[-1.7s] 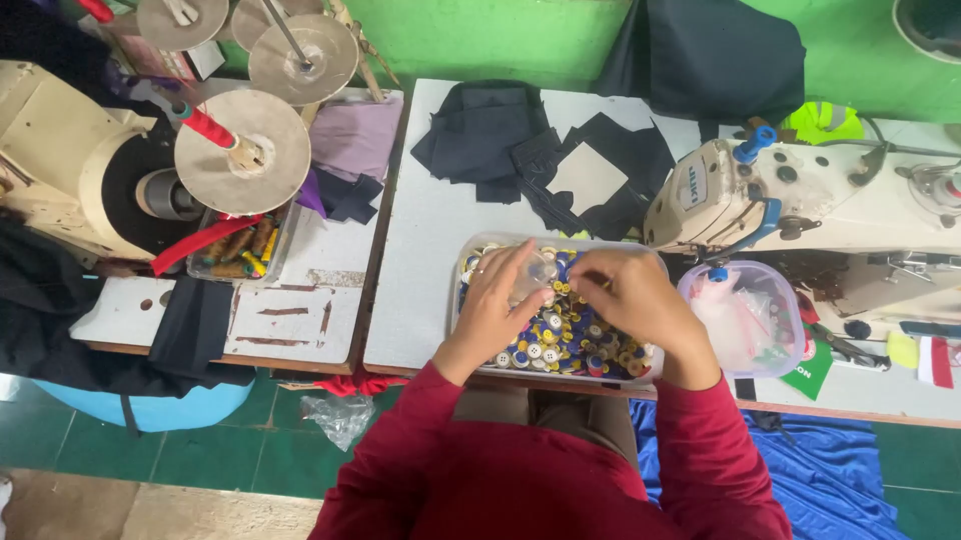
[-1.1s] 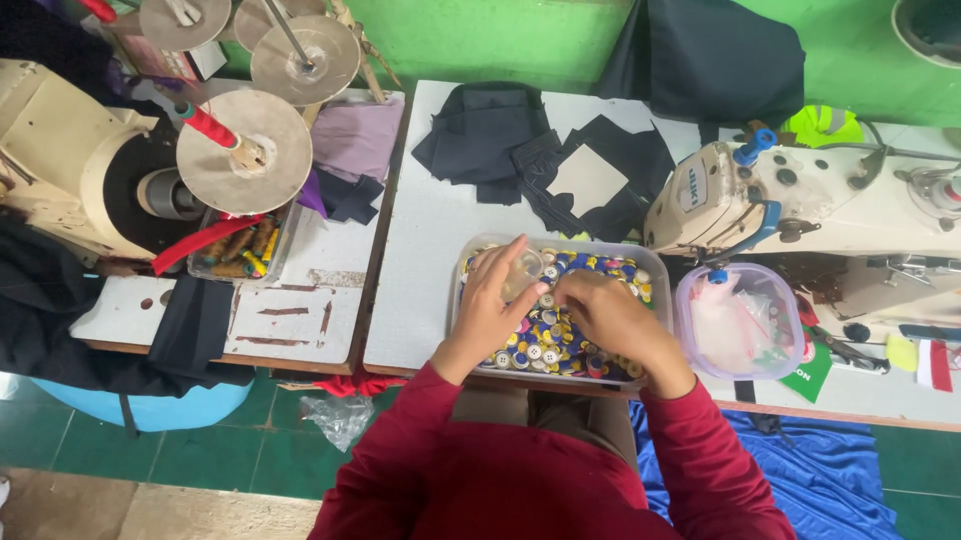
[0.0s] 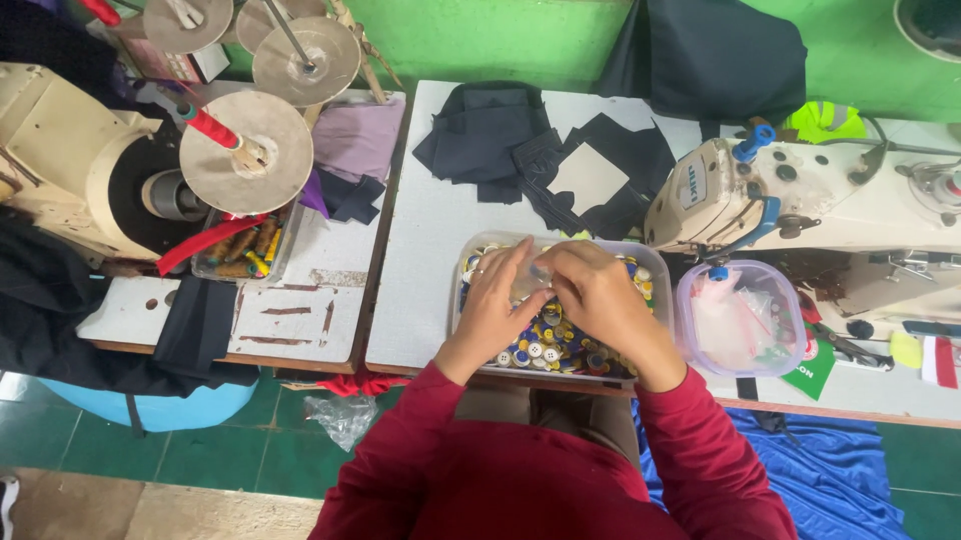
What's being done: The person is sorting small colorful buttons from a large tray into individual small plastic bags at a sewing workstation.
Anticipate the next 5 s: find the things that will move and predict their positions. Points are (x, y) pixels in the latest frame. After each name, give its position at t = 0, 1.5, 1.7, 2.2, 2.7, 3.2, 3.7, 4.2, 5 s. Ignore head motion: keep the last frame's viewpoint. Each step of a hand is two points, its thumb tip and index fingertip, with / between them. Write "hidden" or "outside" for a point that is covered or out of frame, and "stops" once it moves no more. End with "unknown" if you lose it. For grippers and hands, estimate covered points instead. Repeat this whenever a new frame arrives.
small clear plastic bag: (530, 278) (528, 274) (518, 268) (513, 267) (517, 269) (528, 272) stops
left hand: (551, 291)/(531, 238) (551, 291)/(530, 241) (541, 282)/(512, 232) (537, 280)/(504, 231) (542, 282)/(514, 235) (547, 287)/(527, 240) stops
right hand: (550, 269)/(541, 269) (562, 248)/(557, 246) (556, 267)/(555, 260) (572, 272)/(573, 268) (557, 268)/(556, 268) (578, 263)/(575, 266) (541, 279)/(531, 267) (572, 276)/(570, 266) (568, 269)/(565, 265)

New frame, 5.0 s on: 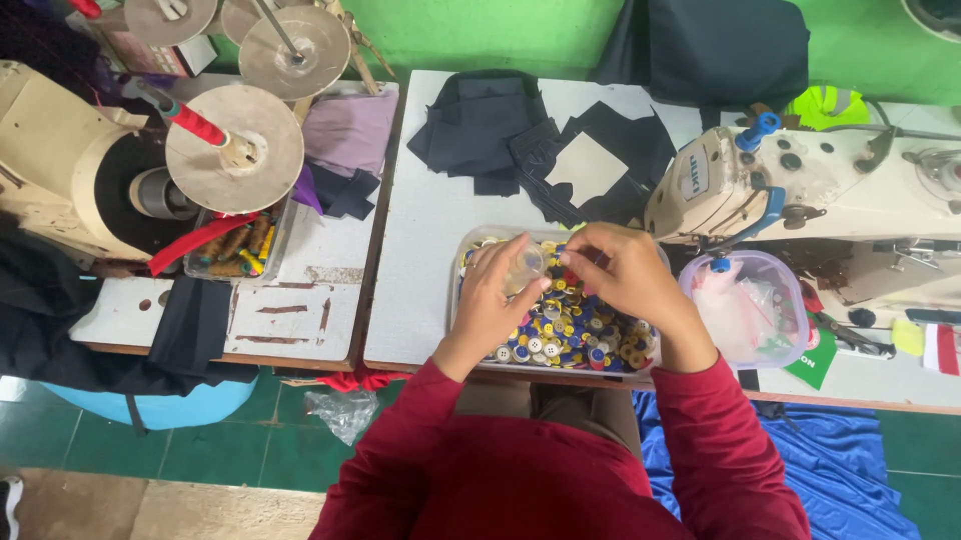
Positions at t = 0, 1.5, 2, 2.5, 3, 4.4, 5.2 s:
small clear plastic bag: (526, 267) (513, 262) (523, 269) (521, 264) (523, 265) (522, 267) (506, 259)
left hand: (548, 281)/(526, 236) (538, 275)/(512, 230) (545, 281)/(524, 237) (543, 278)/(520, 234) (544, 279)/(521, 236) (548, 281)/(523, 237) (530, 268)/(502, 227)
right hand: (567, 260)/(564, 256) (563, 287)/(556, 283) (545, 259)/(538, 244) (559, 286)/(560, 280) (569, 262)/(562, 247) (546, 256)/(541, 242) (540, 301)/(533, 294)

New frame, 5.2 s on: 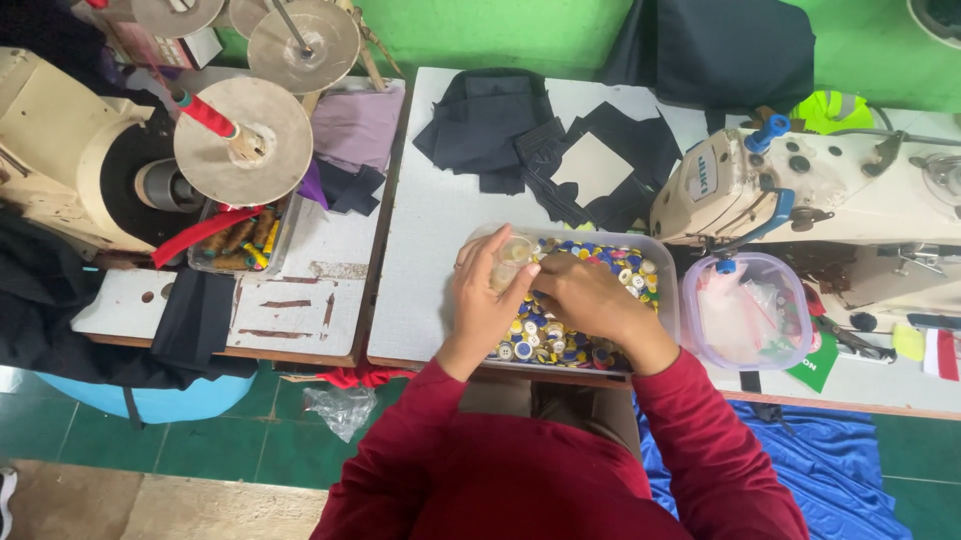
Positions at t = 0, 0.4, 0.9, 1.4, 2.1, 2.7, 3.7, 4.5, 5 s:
right hand: (544, 300)/(537, 293) (555, 277)/(540, 273) (559, 290)/(546, 279) (540, 286)/(536, 278) (548, 277)/(546, 276) (541, 247)/(539, 234) (522, 333)/(519, 331) (552, 290)/(549, 280) (553, 298)/(551, 280)

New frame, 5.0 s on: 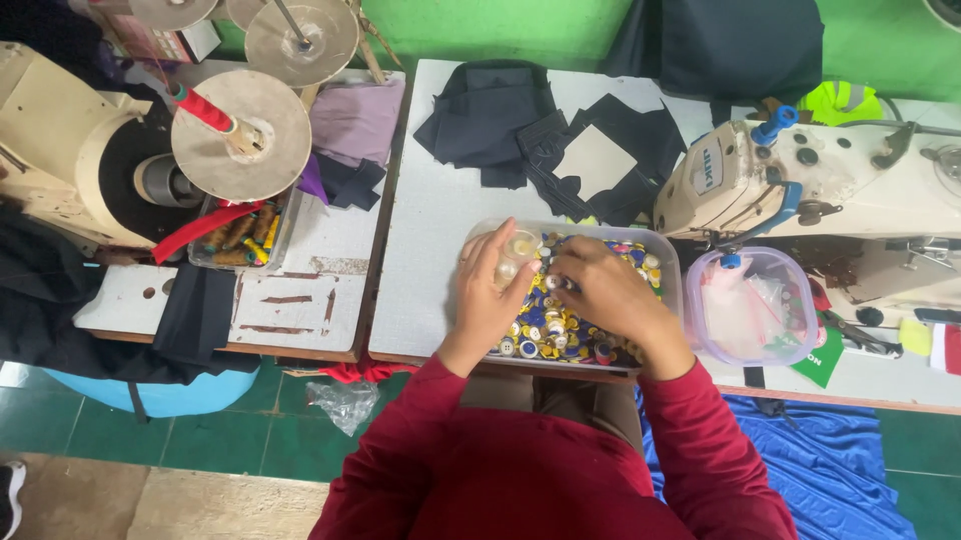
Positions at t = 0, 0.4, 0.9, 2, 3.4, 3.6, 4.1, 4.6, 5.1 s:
left hand: (536, 265)/(513, 222) (547, 275)/(530, 227) (540, 269)/(518, 223) (536, 267)/(515, 222) (553, 282)/(537, 235) (546, 276)/(528, 228) (535, 267)/(512, 223) stops
right hand: (554, 292)/(552, 275) (548, 263)/(546, 232) (576, 262)/(564, 260) (573, 247)/(569, 239) (552, 248)/(540, 236) (550, 247)/(538, 232) (546, 338)/(541, 336) (519, 334)/(514, 332) (548, 300)/(547, 297)

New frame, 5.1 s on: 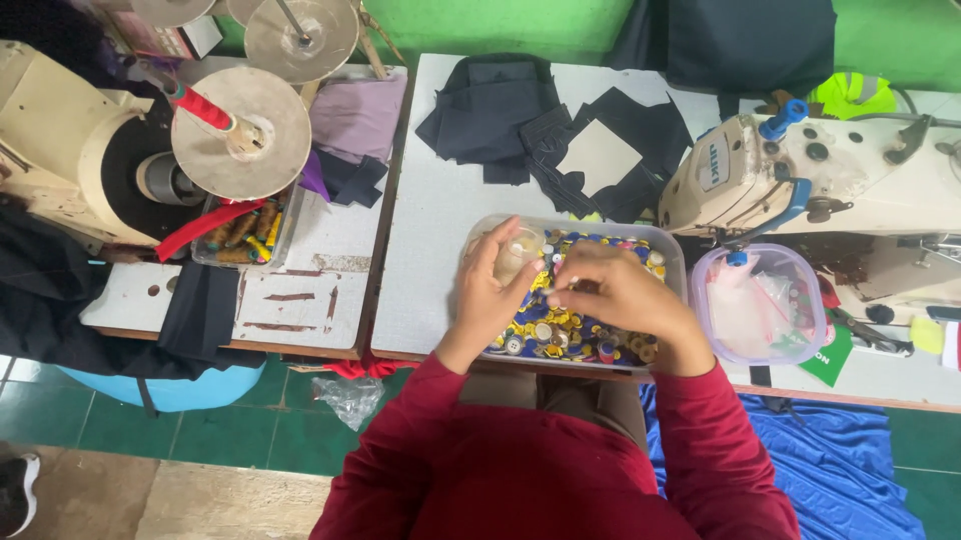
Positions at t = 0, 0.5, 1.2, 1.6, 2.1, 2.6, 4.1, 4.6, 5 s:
left hand: (537, 264)/(516, 220) (548, 274)/(531, 225) (514, 248)/(489, 207) (531, 262)/(513, 215) (526, 257)/(504, 213) (527, 256)/(502, 213) (520, 253)/(492, 212) (544, 268)/(523, 219) (532, 260)/(508, 215)
right hand: (550, 296)/(549, 294) (552, 246)/(541, 238) (549, 335)/(536, 327) (556, 250)/(561, 239) (530, 310)/(520, 314) (520, 323)/(508, 323) (531, 296)/(522, 299) (561, 231)/(558, 219) (558, 277)/(546, 276)

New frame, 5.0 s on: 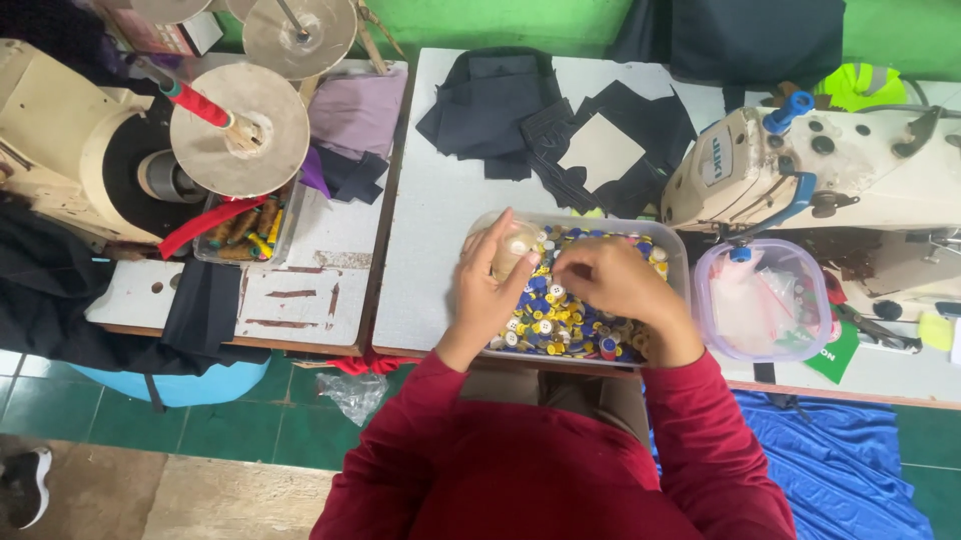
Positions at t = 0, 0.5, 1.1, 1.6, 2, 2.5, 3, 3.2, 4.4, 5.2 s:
right hand: (561, 274)/(549, 273) (563, 250)/(568, 245) (516, 309)/(508, 311) (518, 306)/(516, 308) (561, 259)/(554, 258) (572, 242)/(569, 241) (528, 300)/(520, 297) (509, 327)/(514, 318) (550, 235)/(544, 231) (550, 272)/(536, 256)

